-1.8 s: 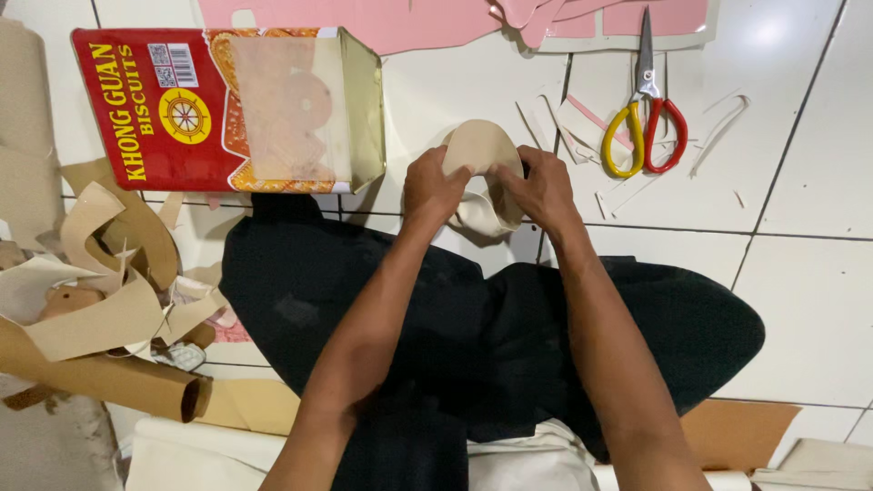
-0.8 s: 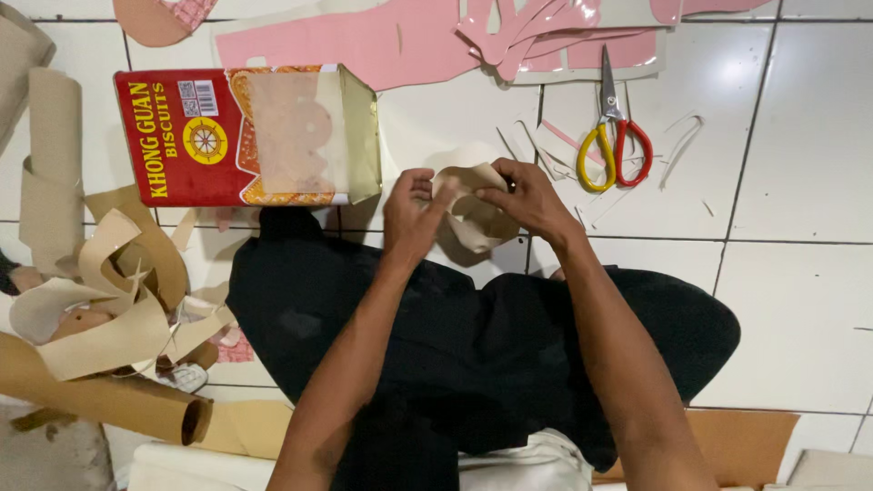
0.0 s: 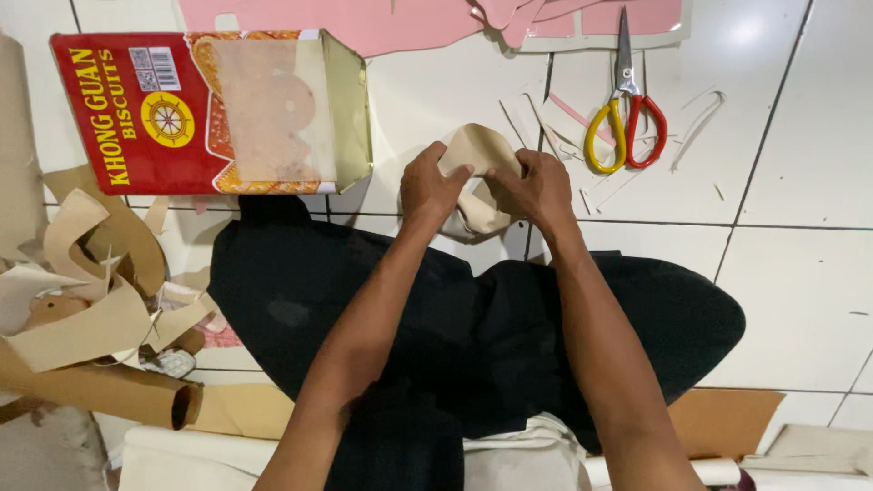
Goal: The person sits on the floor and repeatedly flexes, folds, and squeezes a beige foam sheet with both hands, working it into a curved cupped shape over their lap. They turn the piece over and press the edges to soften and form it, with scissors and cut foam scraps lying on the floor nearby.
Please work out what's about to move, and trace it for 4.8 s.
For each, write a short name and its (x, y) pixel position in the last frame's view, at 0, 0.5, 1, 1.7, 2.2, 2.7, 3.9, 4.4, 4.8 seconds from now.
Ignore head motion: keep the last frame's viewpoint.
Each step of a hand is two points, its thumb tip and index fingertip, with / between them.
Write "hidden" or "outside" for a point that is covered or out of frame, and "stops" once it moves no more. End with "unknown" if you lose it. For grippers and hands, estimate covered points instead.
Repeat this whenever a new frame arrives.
beige curved foam piece: (482, 169) (464, 151) (467, 142) (474, 146) (472, 146) (470, 156) stops
left hand: (480, 153)/(453, 137) (454, 137)/(426, 135) (464, 130)/(443, 127) (465, 135)/(442, 125) (468, 148)/(437, 128) (463, 152)/(439, 133) (454, 160)/(451, 110) (459, 154)/(433, 158) (461, 155)/(434, 152)
right hand: (481, 168)/(505, 174) (473, 152)/(486, 148) (486, 130)/(497, 134) (492, 147)/(518, 122) (473, 150)/(493, 146) (470, 154)/(489, 156) (466, 150)/(490, 157) stops

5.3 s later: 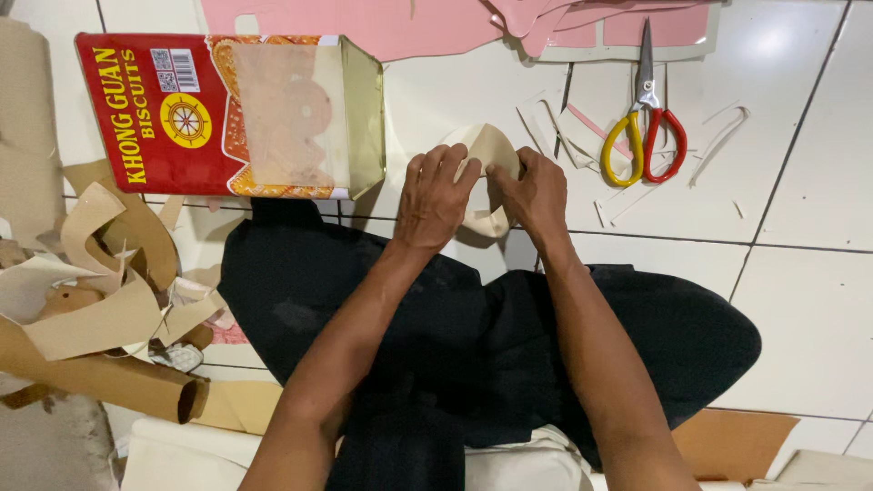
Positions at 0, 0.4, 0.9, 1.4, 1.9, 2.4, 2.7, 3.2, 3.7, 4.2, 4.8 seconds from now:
beige curved foam piece: (486, 172) (480, 168) (481, 169) (480, 170) (477, 164) (473, 183) (462, 184) (476, 182) (475, 191) (489, 258) (489, 298)
left hand: (466, 173)/(482, 147) (467, 186)/(485, 167) (458, 187)/(475, 164) (460, 190)/(481, 164) (457, 189)/(477, 150) (447, 165)/(449, 125) (433, 170)/(443, 139) (449, 172)/(442, 132) (467, 181)/(455, 136) (473, 242)/(492, 235) (482, 286)/(466, 272)
right hand: (485, 159)/(508, 167) (482, 159)/(505, 166) (485, 163)/(505, 171) (486, 162)/(508, 170) (497, 179)/(513, 179) (521, 146)/(525, 130) (494, 160)/(480, 167) (492, 153)/(503, 145) (506, 190)/(493, 158) (584, 274)/(542, 211) (506, 292)/(518, 281)

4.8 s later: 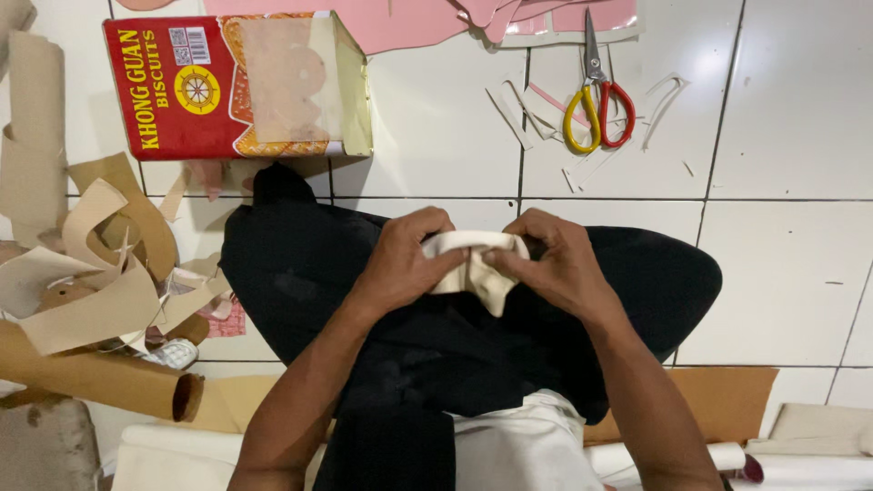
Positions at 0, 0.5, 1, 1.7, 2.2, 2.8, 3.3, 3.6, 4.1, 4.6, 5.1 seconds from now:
beige curved foam piece: (476, 266) (479, 252) (456, 249) (447, 149) (448, 153) (467, 168) (461, 205) (454, 221) (462, 176) stops
left hand: (469, 255)/(452, 245) (450, 231)/(451, 228) (444, 195)/(462, 206) (438, 148)/(426, 125) (464, 174)/(461, 148) (452, 152)/(455, 122) (450, 181)/(467, 176) (448, 173)/(454, 167) (470, 178)/(461, 141) (463, 165)/(473, 153) (453, 158)/(450, 146)
right hand: (491, 258)/(502, 248) (521, 232)/(510, 224) (486, 241)/(476, 215) (471, 139)/(459, 108) (465, 157)/(458, 129) (480, 159)/(470, 136) (499, 200)/(487, 175) (492, 199)/(482, 182) (474, 158)/(484, 160) (511, 141)/(478, 160) (487, 173)/(498, 163)

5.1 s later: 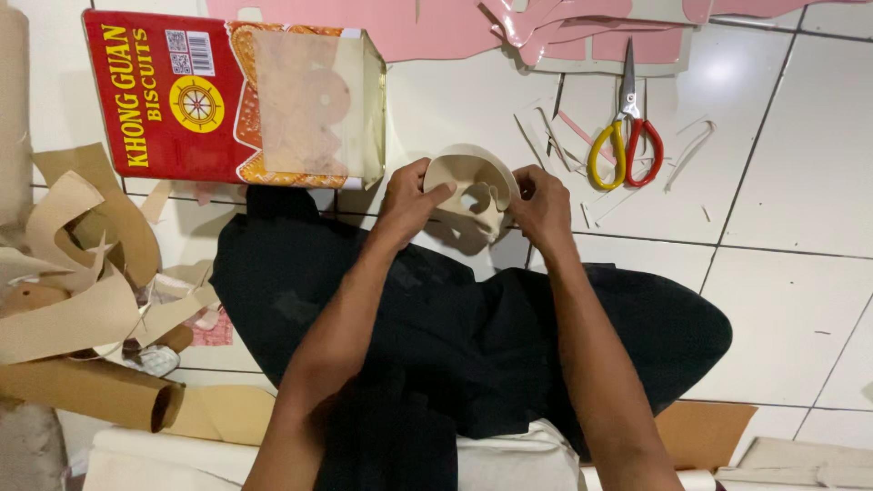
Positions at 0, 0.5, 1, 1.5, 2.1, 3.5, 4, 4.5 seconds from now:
beige curved foam piece: (471, 191) (463, 187) (467, 200) (458, 200) (463, 195) (481, 263) (482, 266) (488, 276)
left hand: (465, 176)/(463, 161) (452, 203)/(473, 173) (466, 206)/(471, 170) (448, 221)/(467, 167) (458, 214)/(446, 173) (475, 239)/(489, 225) (466, 255)/(477, 238) (432, 266)/(485, 257)
right hand: (497, 189)/(508, 179) (467, 164)/(483, 163) (501, 168)/(502, 178) (481, 189)/(480, 213) (473, 168)/(470, 173) (504, 227)/(517, 228) (518, 238)/(540, 226) (517, 246)/(517, 236)

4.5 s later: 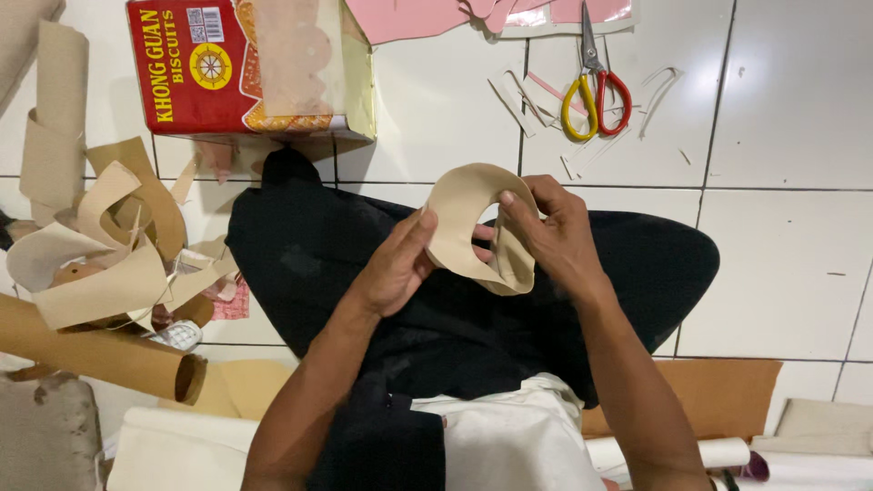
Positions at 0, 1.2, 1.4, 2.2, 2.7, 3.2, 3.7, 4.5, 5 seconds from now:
beige curved foam piece: (476, 225) (474, 258) (456, 216) (458, 143) (461, 145) (461, 148) (467, 165) (478, 153) (480, 152)
left hand: (419, 208)/(471, 207) (461, 222)/(471, 236) (435, 181)/(455, 190) (455, 123)/(443, 120) (448, 130)/(434, 131) (456, 134)/(436, 123) (459, 168)/(468, 137) (469, 152)/(479, 117) (471, 149)/(469, 110)
right hand: (502, 195)/(503, 191) (487, 228)/(485, 205) (487, 247)/(488, 237) (464, 159)/(493, 138) (489, 132)/(489, 132) (484, 145)/(483, 143) (474, 155)/(495, 141) (482, 156)/(482, 127) (499, 133)/(505, 132)

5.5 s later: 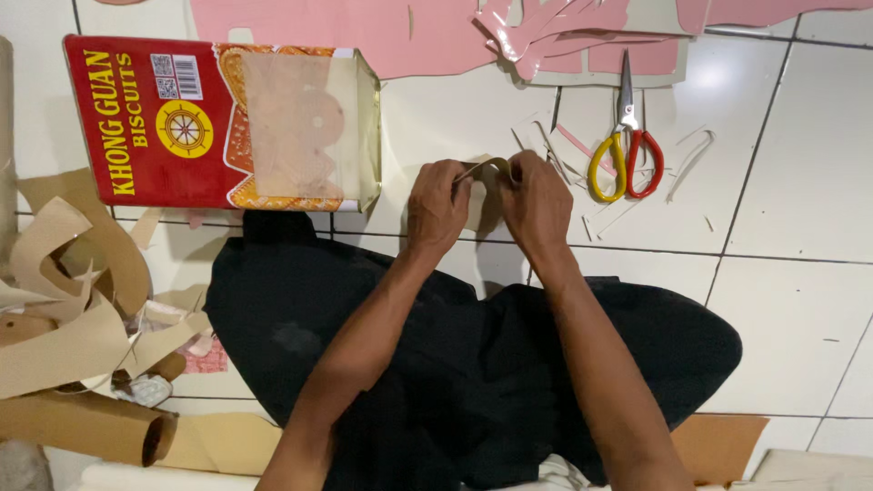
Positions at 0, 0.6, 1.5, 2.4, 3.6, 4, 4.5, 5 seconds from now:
beige curved foam piece: (484, 188) (500, 191) (492, 190) (500, 178) (489, 190) stops
left hand: (475, 169)/(467, 165) (469, 197)/(468, 169) (471, 198)/(470, 171) (474, 161)/(470, 159) (471, 158)/(465, 163) (477, 161)/(460, 166) (480, 176)/(464, 158) (480, 195)/(483, 169)
right hand: (497, 168)/(511, 163) (557, 143)/(546, 150) (524, 150)/(534, 139) (542, 155)/(568, 121) (496, 181)/(497, 160) (511, 189)/(510, 166) (498, 171)/(501, 160) (501, 170)/(504, 157)

